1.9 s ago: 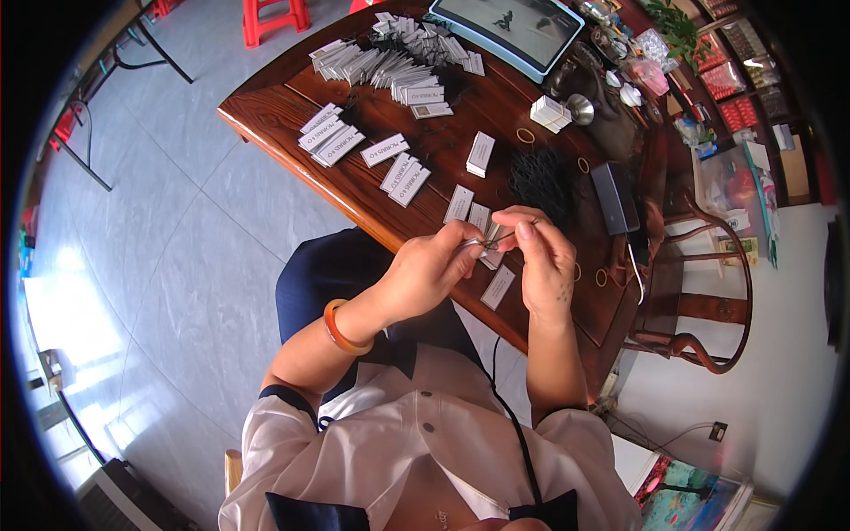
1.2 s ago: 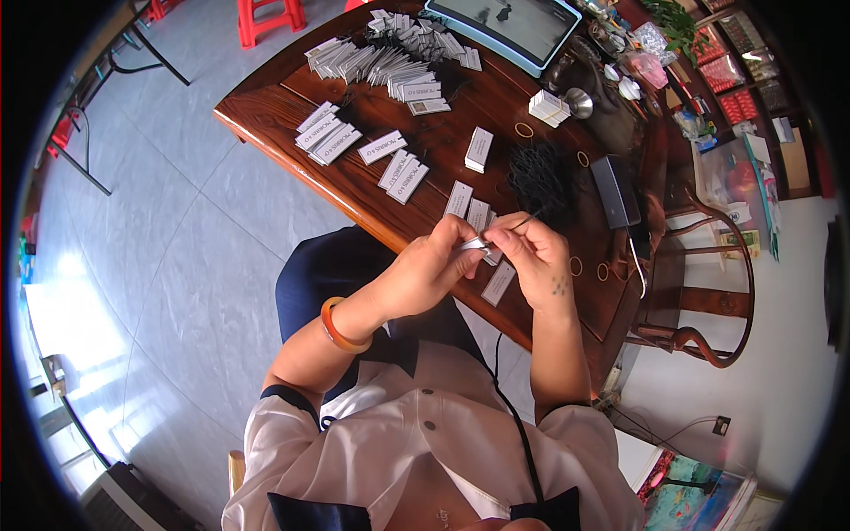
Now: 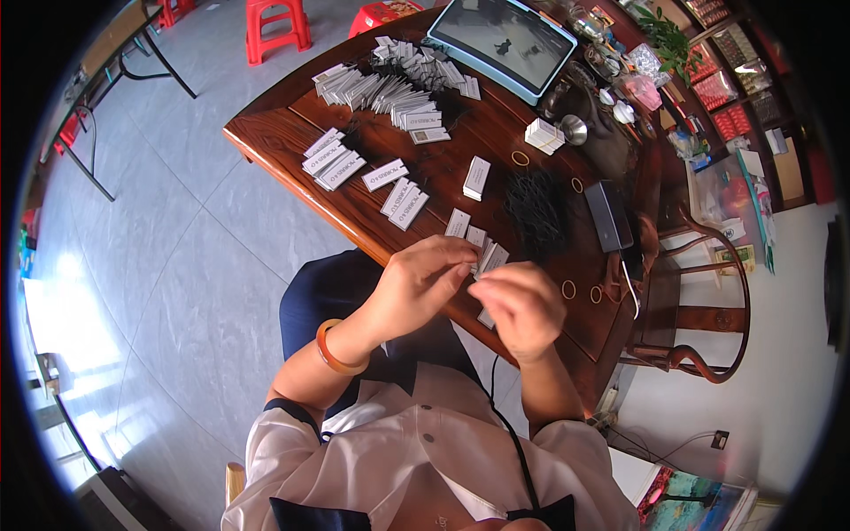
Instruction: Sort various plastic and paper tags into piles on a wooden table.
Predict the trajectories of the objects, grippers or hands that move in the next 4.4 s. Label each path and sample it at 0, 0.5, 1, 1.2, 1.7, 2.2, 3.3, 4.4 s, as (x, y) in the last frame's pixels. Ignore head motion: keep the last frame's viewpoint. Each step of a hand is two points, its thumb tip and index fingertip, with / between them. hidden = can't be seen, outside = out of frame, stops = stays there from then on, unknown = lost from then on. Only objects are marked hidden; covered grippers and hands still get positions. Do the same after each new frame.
white printed hang tag: (474, 269) (461, 306) (464, 289) (466, 282) (470, 265) hidden hidden (459, 272)
black tag string: (474, 275) (481, 294) (473, 283) (476, 276) (477, 260) (484, 261) (467, 277) (496, 261)
left hand: (459, 267)/(474, 261) (466, 286)/(474, 286) (469, 287)/(476, 279) (466, 280)/(473, 269) (452, 255)/(460, 251) (460, 259)/(466, 255) (459, 282)/(467, 274) (468, 276)/(480, 267)
right hand: (478, 285)/(487, 279) (471, 300)/(488, 283) (468, 293)/(487, 279) (478, 281)/(488, 269) (471, 271)/(492, 260) (498, 260)/(508, 255) (464, 291)/(474, 275) (507, 261)/(516, 253)

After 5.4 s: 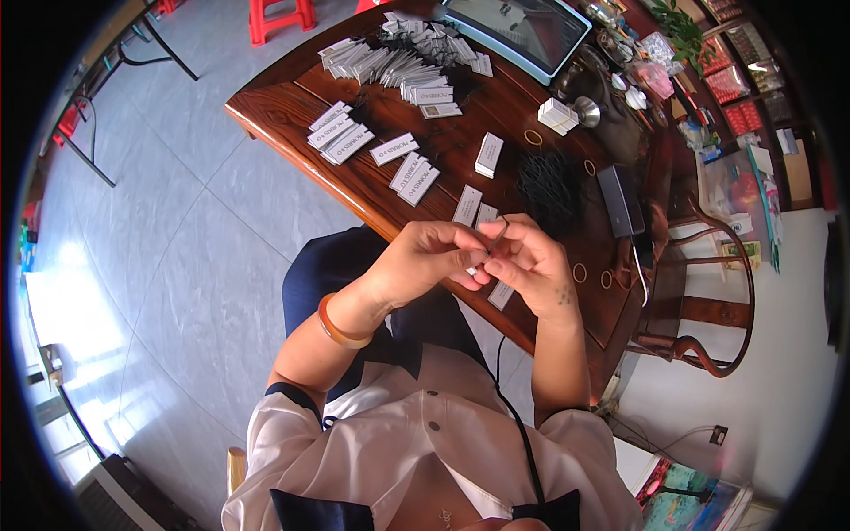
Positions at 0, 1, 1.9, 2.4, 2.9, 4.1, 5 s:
white printed hang tag: (473, 271) hidden hidden (421, 191) stops
black tag string: (499, 231) (493, 247) hidden hidden hidden hidden hidden
grey printed tag: (502, 292) (502, 292) (502, 292) (519, 301) (476, 267) (481, 249) (476, 254)
white brand label tag: hidden hidden hidden (550, 287) (550, 287) (530, 278) (507, 264)
left hand: (478, 252)/(488, 251) (479, 257)/(487, 251) (438, 190)/(438, 177) (475, 253)/(480, 267) (478, 249)/(490, 262) (492, 269)/(494, 255) (485, 273)/(481, 259)
right hand: (491, 260)/(490, 227) (510, 238)/(500, 233) (509, 268)/(522, 232) (511, 321)/(520, 307) (525, 315)/(550, 276) (533, 279)/(528, 265) (521, 272)/(525, 255)

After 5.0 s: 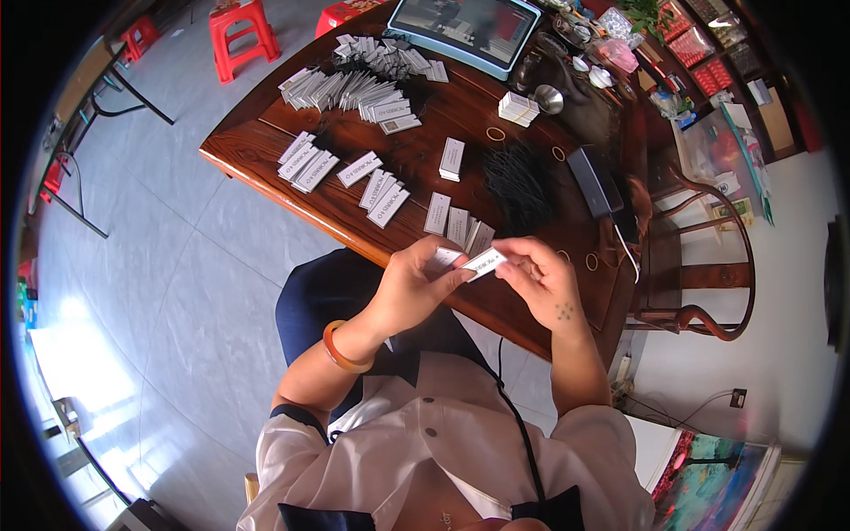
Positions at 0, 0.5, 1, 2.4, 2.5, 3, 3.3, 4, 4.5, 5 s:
grey printed tag: (448, 258) (455, 254) (439, 236) (447, 252) (451, 252) (421, 225) (416, 221) (402, 228) (408, 236) (419, 232)
white brand label tag: (483, 263) (460, 252) (439, 234) (447, 251) (451, 251) (421, 224) (416, 219) (402, 228) (408, 236) (419, 232)
black tag string: hidden hidden hidden hidden hidden hidden hidden (470, 243) (452, 250) (452, 246)
left hand: (464, 274)/(457, 261) (464, 267)/(464, 250) (442, 241)/(457, 243) (448, 245)/(460, 254) (449, 247)/(461, 255) (420, 228)/(435, 231) (418, 222)/(428, 227) (434, 237)/(418, 222) (436, 243)/(421, 227) (439, 236)/(435, 227)
right hand: (498, 268)/(500, 251) (468, 260)/(477, 249) (447, 282)/(460, 226) (449, 278)/(454, 232) (451, 279)/(457, 232) (520, 237)/(534, 211) (530, 215)/(535, 210) (507, 259)/(509, 256) (450, 261)/(449, 226) (460, 251)/(466, 248)

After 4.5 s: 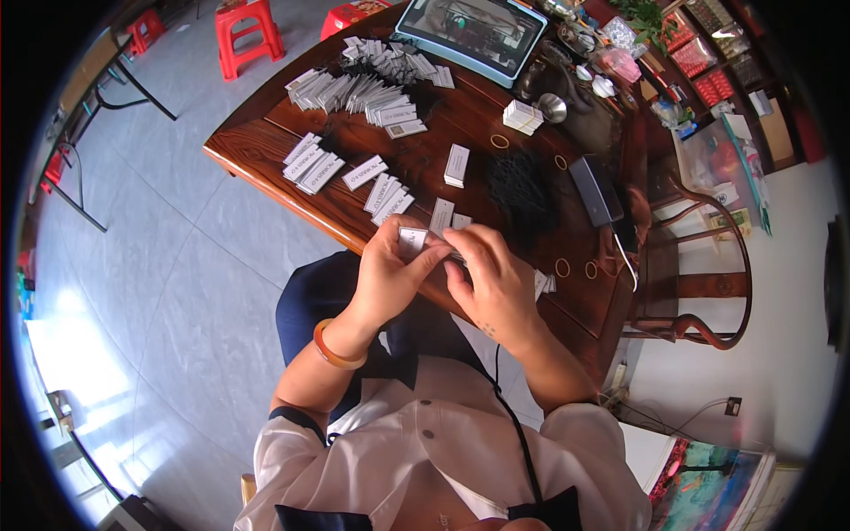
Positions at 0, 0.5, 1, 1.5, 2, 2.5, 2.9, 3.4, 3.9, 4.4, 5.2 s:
grey printed tag: (412, 242) (422, 237) (441, 242) (446, 241) (442, 243) (446, 242) (462, 264) (453, 254) (454, 259) (454, 272) (451, 260)
white brand label tag: (412, 242) (422, 237) (441, 240) (446, 241) (442, 243) (446, 242) (462, 264) (453, 253) (454, 258) (454, 272) (451, 260)
black tag string: (454, 256) (455, 252) (451, 247) (448, 244) (442, 247) (453, 242) (463, 258) (467, 255) (465, 256) (478, 257) (481, 257)
left hand: (439, 249)/(424, 233) (442, 242)/(438, 233) (444, 247)/(440, 249) (438, 251)/(441, 231) (434, 250)/(434, 226) (439, 250)/(442, 237) (458, 271)/(457, 262) (453, 264)/(453, 263) (457, 266)/(461, 262) stops
right hand: (453, 267)/(453, 233) (463, 257)/(470, 254) (452, 252)/(465, 253) (448, 246)/(459, 243) (446, 252)/(450, 249) (457, 247)/(464, 237) (469, 251)/(465, 245) (476, 255)/(472, 243) (476, 256)/(475, 243) (491, 252)/(486, 232) (512, 239)/(514, 209)

